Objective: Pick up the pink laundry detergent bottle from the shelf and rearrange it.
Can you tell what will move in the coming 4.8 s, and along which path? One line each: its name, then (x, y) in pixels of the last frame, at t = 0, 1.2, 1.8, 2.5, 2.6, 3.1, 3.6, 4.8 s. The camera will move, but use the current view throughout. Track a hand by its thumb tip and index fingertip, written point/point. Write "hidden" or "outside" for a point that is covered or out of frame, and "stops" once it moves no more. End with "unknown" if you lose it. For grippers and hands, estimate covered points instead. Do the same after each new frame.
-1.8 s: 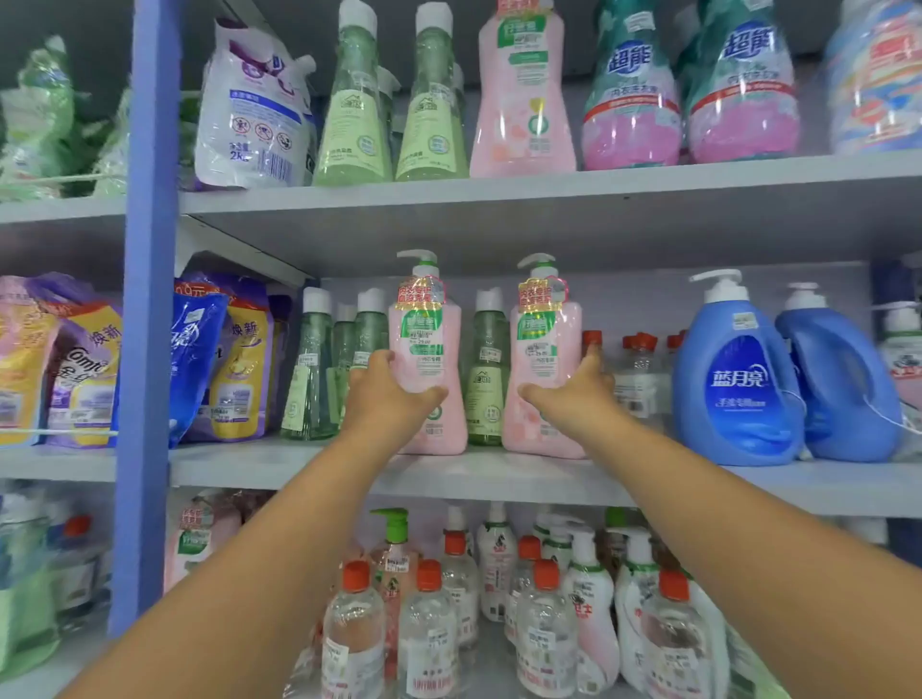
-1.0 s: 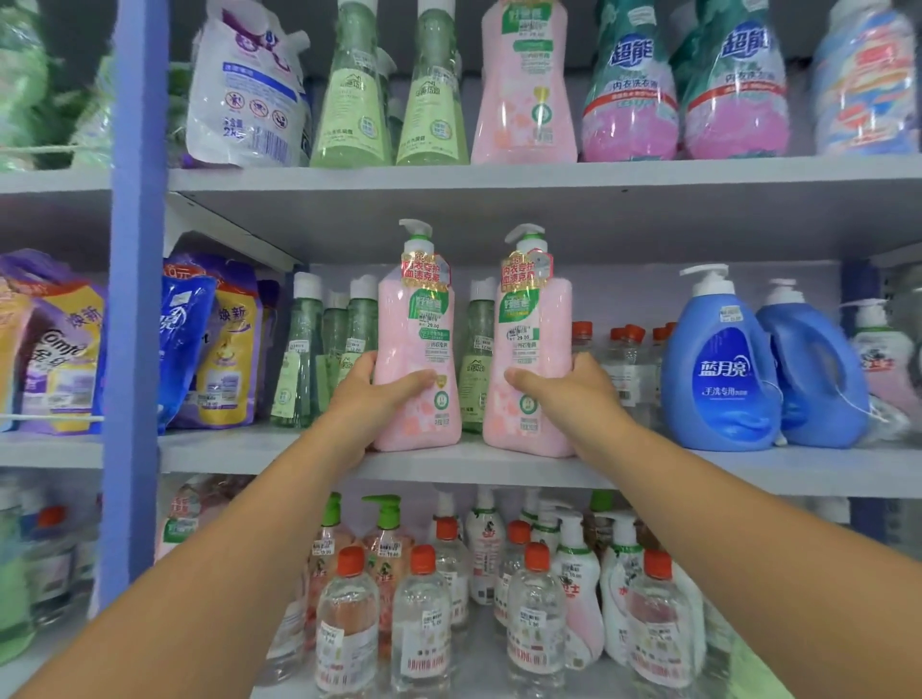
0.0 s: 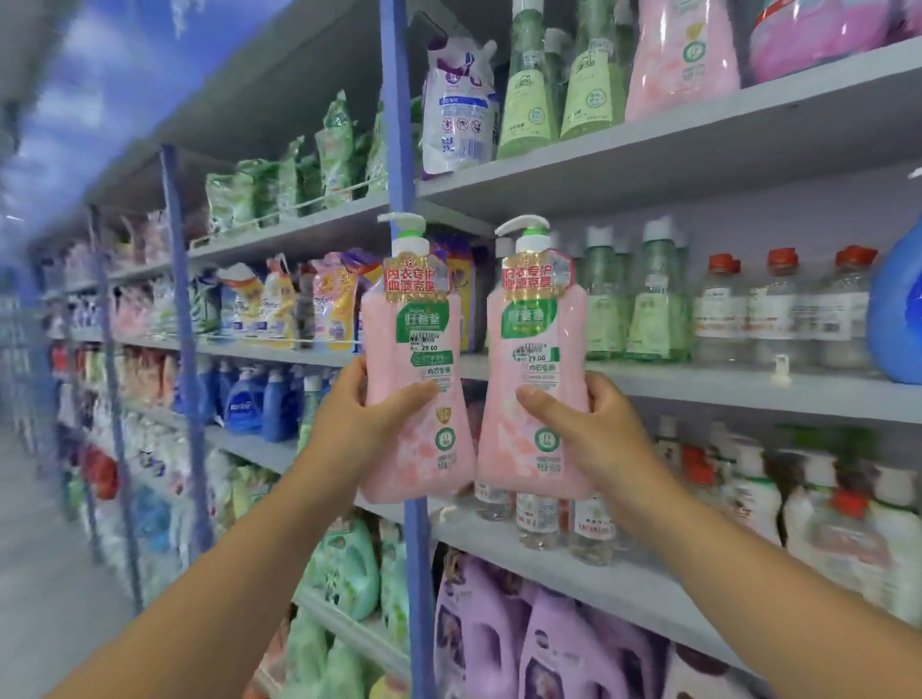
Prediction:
pink pump detergent bottle: (415, 375) (290, 423) (346, 441) (365, 430) (370, 430) (385, 432) (384, 431) (388, 425)
pink pump detergent bottle: (534, 372) (337, 424) (386, 441) (412, 439) (414, 439) (415, 439) (422, 440) (394, 417)
left hand: (433, 386)/(408, 362) (299, 432)/(292, 419) (349, 464)/(349, 440) (371, 448)/(367, 417) (372, 443)/(373, 415) (381, 470)/(381, 432) (382, 457)/(384, 435) (303, 435)/(295, 419)
right hand: (521, 391)/(541, 378) (337, 441)/(359, 428) (386, 455)/(401, 445) (399, 463)/(437, 438) (400, 462)/(441, 438) (396, 471)/(441, 443) (403, 471)/(448, 445) (323, 447)/(344, 429)

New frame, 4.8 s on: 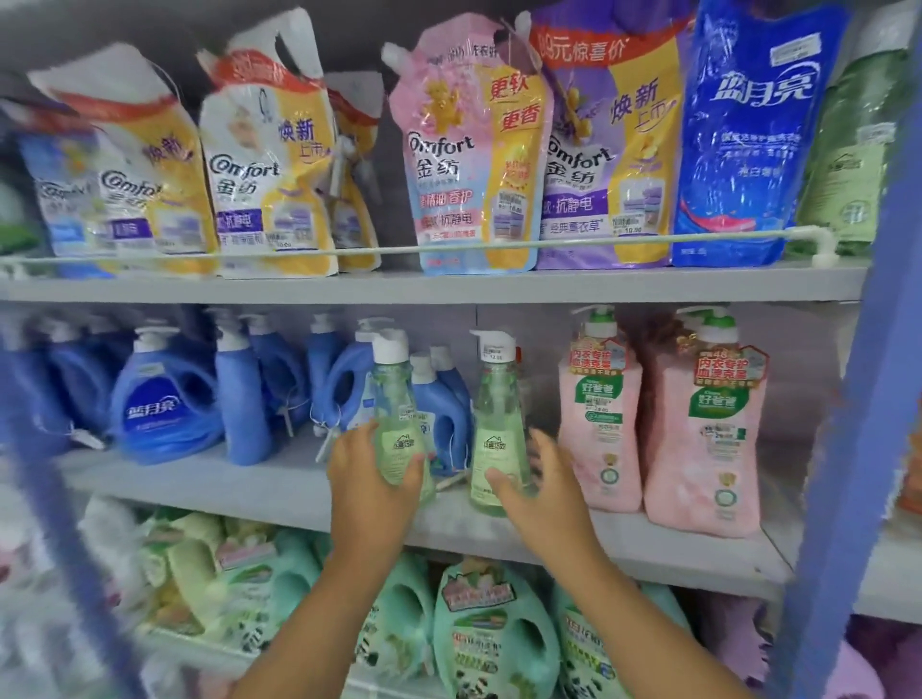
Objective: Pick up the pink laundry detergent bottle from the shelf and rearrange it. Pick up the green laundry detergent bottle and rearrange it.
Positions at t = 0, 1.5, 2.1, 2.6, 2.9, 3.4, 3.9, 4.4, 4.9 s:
green detergent bottle with white pump: (396, 425) (579, 470) outside outside outside outside outside outside outside
green detergent bottle with white pump: (498, 429) (743, 481) hidden outside outside outside outside outside outside
left hand: (419, 457)/(380, 425) (628, 577)/(565, 463) outside outside outside outside outside outside outside
right hand: (487, 474)/(514, 428) (685, 545)/(728, 497) unknown

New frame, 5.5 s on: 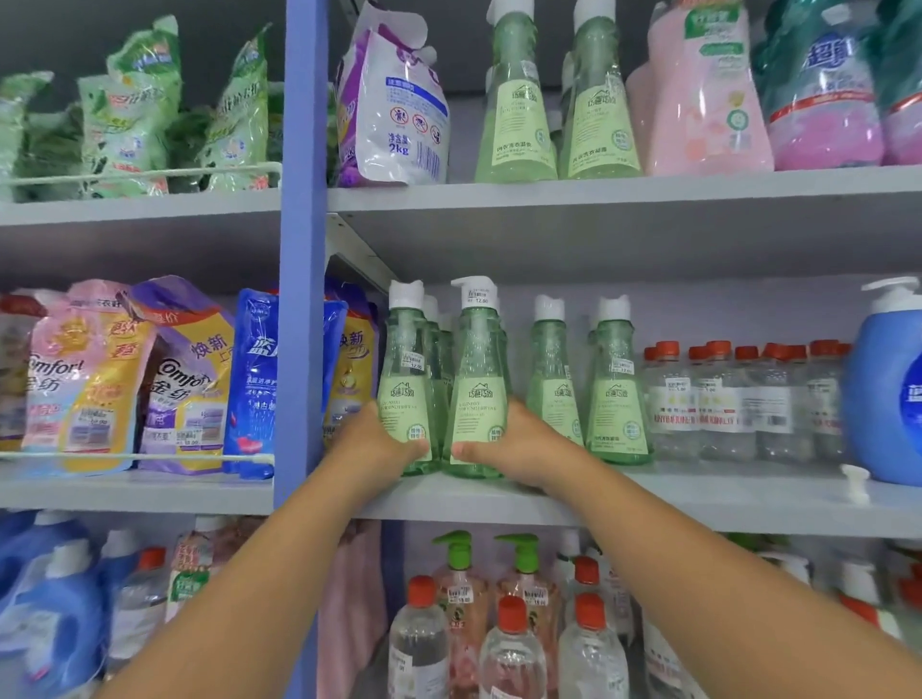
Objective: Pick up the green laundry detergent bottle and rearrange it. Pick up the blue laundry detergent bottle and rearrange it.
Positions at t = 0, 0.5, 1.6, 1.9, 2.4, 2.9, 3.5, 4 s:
blue pump detergent bottle: (889, 393) (889, 393) (906, 398) (919, 395) outside outside outside outside
left hand: (427, 445)/(398, 421) (509, 406)/(429, 358) outside/(880, 402) outside/(889, 395) outside outside outside outside
right hand: (443, 456)/(478, 415) (569, 416)/(594, 375) outside outside outside outside outside outside

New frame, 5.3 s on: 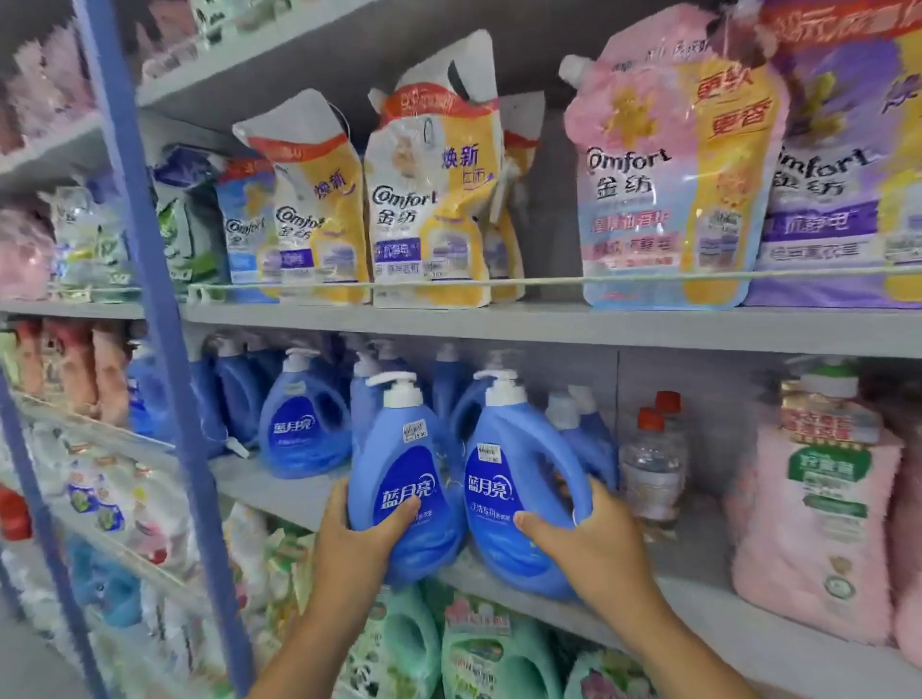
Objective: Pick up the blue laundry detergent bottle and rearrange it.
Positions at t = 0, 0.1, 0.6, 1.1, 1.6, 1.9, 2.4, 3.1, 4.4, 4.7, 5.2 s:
blue pump detergent bottle: (408, 490) (401, 477) (424, 453) stops
blue pump detergent bottle: (526, 494) (514, 492) (520, 474) (518, 472) (529, 477) stops
blue pump detergent bottle: (304, 421) (304, 421) (304, 421) (304, 421) (287, 420) (303, 423) (291, 424) (321, 430) (306, 423) (280, 421) (279, 403)
blue pump detergent bottle: (364, 411) (364, 411) (364, 411) (364, 411) (364, 411) (362, 426) (340, 412) (342, 394) (342, 394) (330, 408) (359, 422)
blue pump detergent bottle: hidden hidden hidden hidden (288, 388) (288, 388) (288, 388) (293, 400) (336, 376) stops
left hand: (418, 504)/(387, 485) (413, 492)/(383, 472) (422, 480)/(399, 457) (325, 481)/(322, 465) (279, 422)/(260, 411) (290, 425)/(285, 404) (266, 419)/(283, 408) (287, 399)/(271, 383) (305, 417)/(309, 398) (294, 441)/(294, 404) (291, 419)/(280, 397)
right hand: (518, 523)/(548, 498) (498, 519)/(526, 496) (490, 506)/(526, 483) (509, 500)/(551, 473) (321, 452)/(344, 412) (348, 432)/(395, 409) (313, 435)/(331, 403) (312, 434)/(368, 399) (316, 454)/(350, 412) (328, 430)/(357, 408) (361, 433)/(406, 414)

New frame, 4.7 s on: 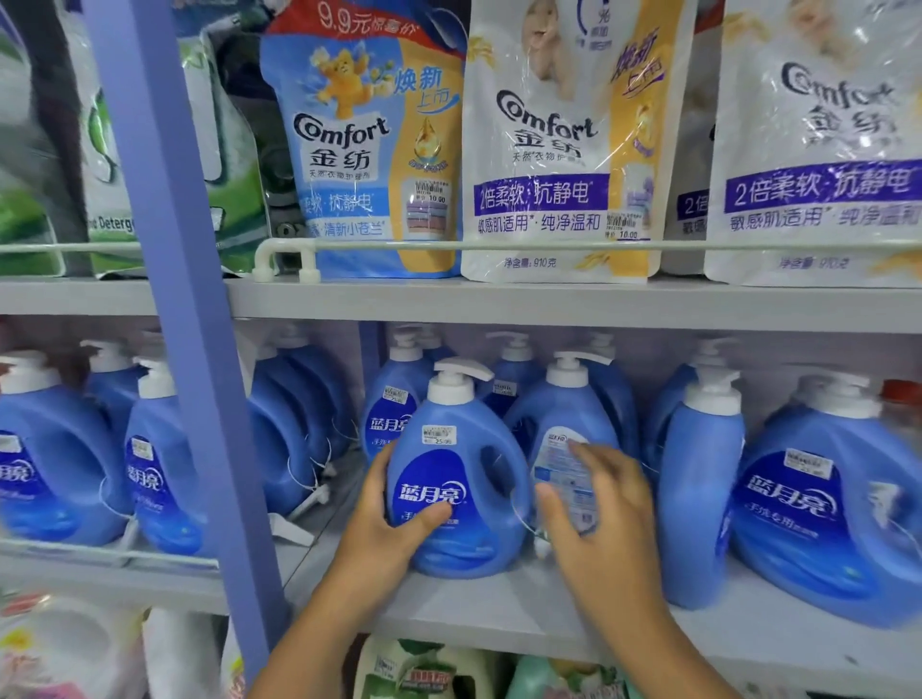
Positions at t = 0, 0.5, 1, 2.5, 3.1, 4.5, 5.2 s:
blue pump detergent bottle: (702, 497) (702, 497) (702, 497) (654, 504) (536, 490) (437, 538) (459, 527)
blue pump detergent bottle: (458, 484) (406, 448) (426, 411) stops
blue pump detergent bottle: (566, 454) (558, 463) (519, 487) (393, 481) (402, 441) stops
blue pump detergent bottle: (509, 386) (509, 386) (509, 386) (509, 386) (509, 386) (581, 426) (531, 416)
left hand: (448, 509)/(413, 445) (392, 468)/(348, 433) (422, 472)/(400, 446) (429, 515)/(344, 451) (541, 503)/(478, 422) (490, 464)/(413, 429) (465, 476)/(441, 438)
right hand: (538, 486)/(563, 443) (541, 477)/(607, 440) (535, 456)/(564, 415) (636, 431)/(678, 404) (559, 526)/(570, 480) (586, 402)/(591, 391) (533, 396)/(543, 348)

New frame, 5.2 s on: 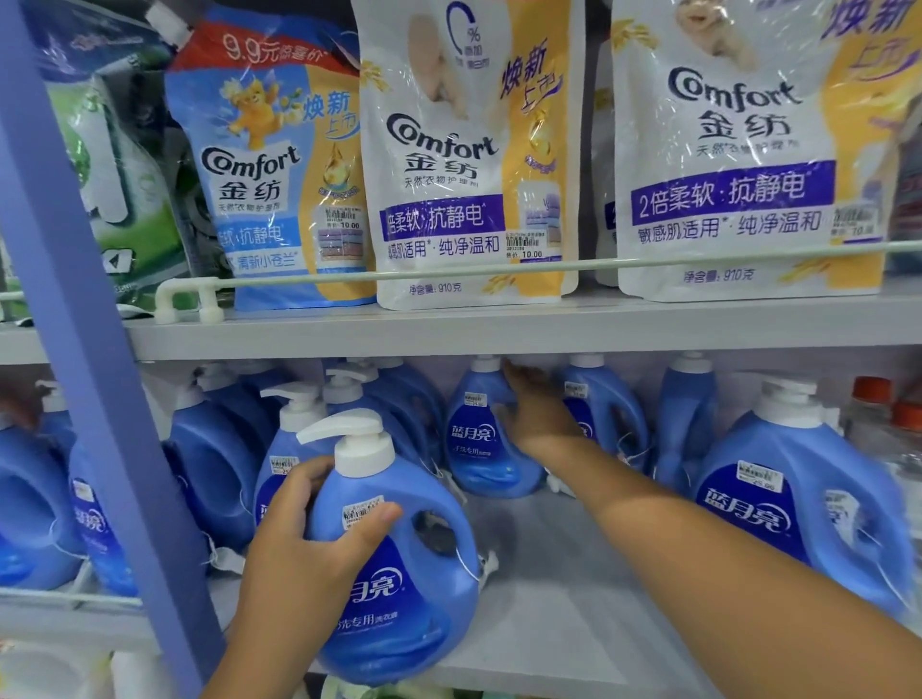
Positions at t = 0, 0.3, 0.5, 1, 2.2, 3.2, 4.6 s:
blue pump detergent bottle: (392, 562) (395, 558) (405, 553) (423, 550) (537, 481) (492, 440) (520, 416)
blue pump detergent bottle: (800, 512) (800, 512) (800, 512) (800, 512) (800, 512) (804, 515) (487, 477)
blue pump detergent bottle: (493, 432) (489, 427) (488, 426) (495, 425) (532, 403) stops
left hand: (392, 509)/(362, 472) (412, 503)/(360, 464) (404, 517)/(370, 458) (433, 511)/(391, 460) (509, 529)/(484, 460) (502, 491)/(477, 439) (521, 519)/(439, 433)
right hand: (494, 412)/(504, 361) (476, 436)/(507, 356) (477, 438)/(502, 358) (507, 449)/(521, 378) (544, 554)/(577, 449) (664, 480)/(675, 440) (542, 548)/(556, 458)

